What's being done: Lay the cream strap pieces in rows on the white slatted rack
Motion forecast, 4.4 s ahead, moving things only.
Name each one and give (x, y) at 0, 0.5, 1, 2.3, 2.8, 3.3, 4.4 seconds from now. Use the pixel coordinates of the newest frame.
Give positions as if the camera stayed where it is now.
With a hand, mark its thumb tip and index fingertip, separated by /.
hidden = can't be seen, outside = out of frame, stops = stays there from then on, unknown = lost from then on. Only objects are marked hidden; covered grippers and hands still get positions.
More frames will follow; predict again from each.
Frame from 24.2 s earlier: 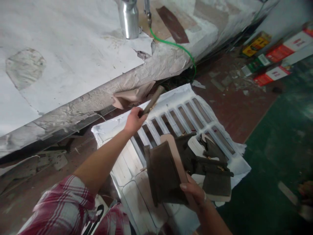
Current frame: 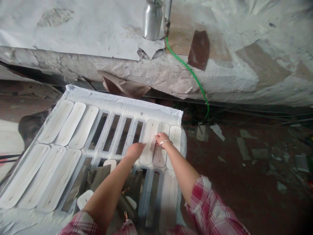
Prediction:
olive pouch with cream base: hidden hidden hidden (145, 190) outside (150, 213) (158, 204)
left hand: (145, 144)/(142, 149) (146, 144)/(141, 147) (148, 145)/(143, 146) (94, 182)/(93, 175) (135, 222)/(141, 210) (151, 192)/(151, 185) (151, 196)/(148, 199)
right hand: (154, 136)/(154, 139) (154, 135)/(155, 140) (155, 133)/(155, 128) (157, 181)/(155, 178) (151, 190)/(153, 181) (155, 183)/(153, 180) (158, 191)/(157, 195)

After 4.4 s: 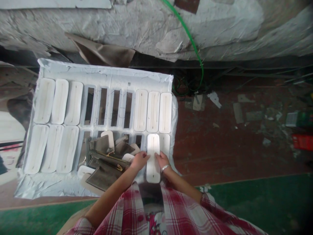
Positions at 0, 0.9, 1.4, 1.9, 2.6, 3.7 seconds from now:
olive pouch with cream base: (103, 178) (103, 178) (103, 178) (105, 180) (89, 173) (130, 110)
left hand: (149, 155)/(147, 157) (147, 156)/(143, 160) (144, 157)/(141, 156) (119, 183)/(116, 182) (94, 154)/(94, 157) (130, 119)/(131, 119)
right hand: (154, 151)/(154, 154) (160, 144)/(159, 144) (153, 160)/(153, 144) unknown

